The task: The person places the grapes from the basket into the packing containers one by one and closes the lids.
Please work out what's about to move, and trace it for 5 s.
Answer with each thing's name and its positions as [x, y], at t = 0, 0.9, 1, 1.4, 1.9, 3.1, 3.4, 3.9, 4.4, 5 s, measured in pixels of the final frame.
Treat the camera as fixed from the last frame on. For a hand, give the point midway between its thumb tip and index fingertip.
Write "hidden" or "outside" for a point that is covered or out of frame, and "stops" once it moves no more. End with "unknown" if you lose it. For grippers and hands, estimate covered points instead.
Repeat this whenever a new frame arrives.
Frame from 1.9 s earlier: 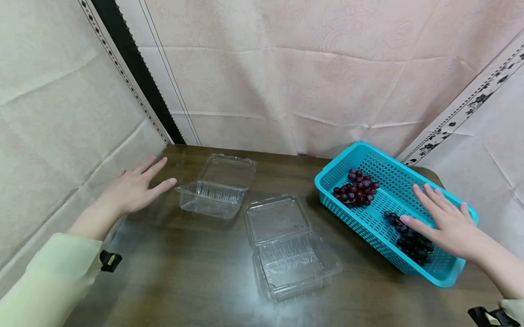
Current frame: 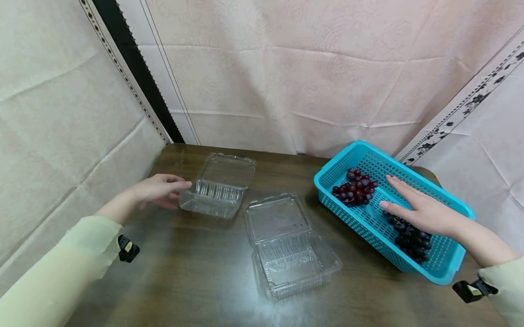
clear plastic clamshell container: [215, 192] [216, 199] [216, 199] [217, 203] [216, 205] stops
left hand: [185, 183] [183, 202] [184, 202] [184, 205] [184, 208] stops
right hand: [383, 188] [375, 189] [373, 189] [371, 189] [365, 186] [348, 193] [346, 193] stops

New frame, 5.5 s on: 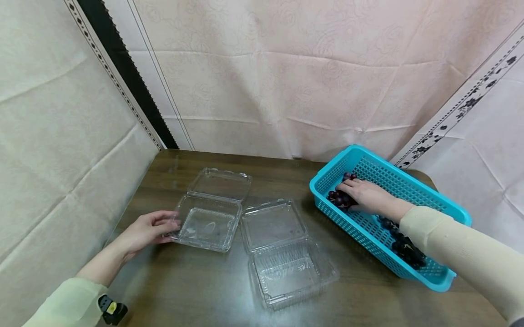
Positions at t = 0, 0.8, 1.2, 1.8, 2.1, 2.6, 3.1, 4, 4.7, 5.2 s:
bunch of red grapes: [346, 196] [345, 197] [345, 196] [344, 192] [345, 186] [350, 177] [355, 168] [341, 157] [310, 150] [289, 144]
right hand: [340, 199] [339, 200] [340, 200] [341, 194] [342, 188] [345, 175] [349, 164] [334, 153] [303, 144] [281, 138]

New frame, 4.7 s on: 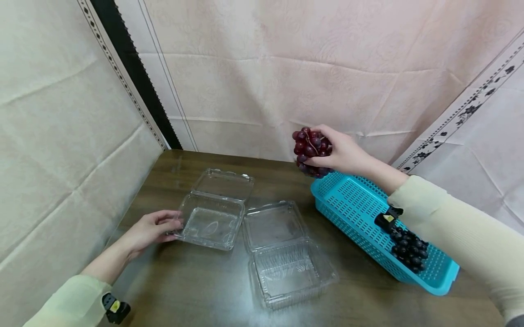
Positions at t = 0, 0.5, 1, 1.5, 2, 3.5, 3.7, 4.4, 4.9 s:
bunch of red grapes: [313, 152] [293, 145] [270, 145] [249, 155] [235, 168] [210, 189] [211, 195] [214, 208] [210, 219]
right hand: [306, 146] [284, 140] [260, 139] [239, 150] [225, 164] [199, 185] [200, 191] [204, 205] [199, 215]

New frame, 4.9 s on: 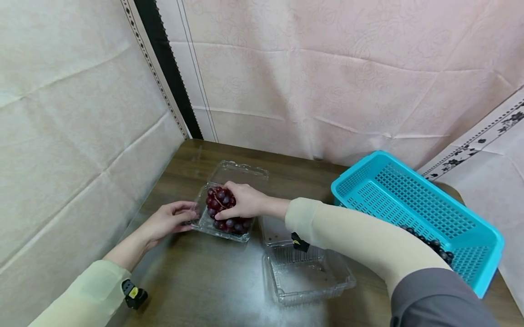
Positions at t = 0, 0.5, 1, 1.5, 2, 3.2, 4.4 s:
right hand: [217, 205] [215, 204] [213, 205] [209, 207] [221, 199] [263, 172] [266, 166]

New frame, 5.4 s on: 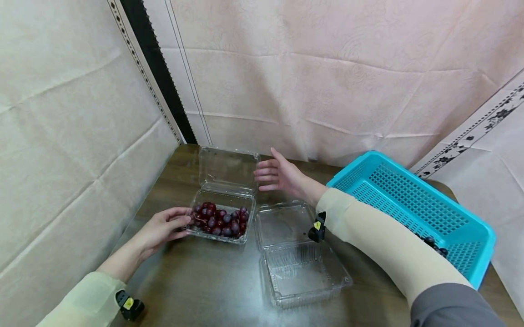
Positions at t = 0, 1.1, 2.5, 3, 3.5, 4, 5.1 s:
clear plastic clamshell container: [223, 205] [218, 212] stops
left hand: [189, 214] [178, 193] [182, 210] [184, 218] [186, 223] stops
right hand: [262, 158] [248, 177] [240, 224] [241, 227] [241, 227] [247, 222] [244, 237]

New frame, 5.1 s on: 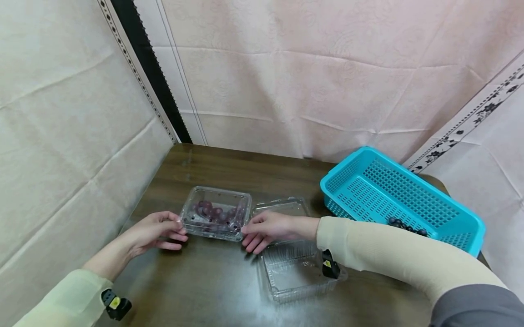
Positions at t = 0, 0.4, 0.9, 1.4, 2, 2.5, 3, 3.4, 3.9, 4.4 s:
left hand: [182, 225] [182, 224] [182, 224] [181, 223] [181, 223] [181, 223] [178, 220] [168, 212] [171, 196] [193, 193]
right hand: [241, 234] [238, 237] [237, 239] [236, 240] [237, 240] [236, 239] [236, 235] [246, 230] [263, 213] [284, 196]

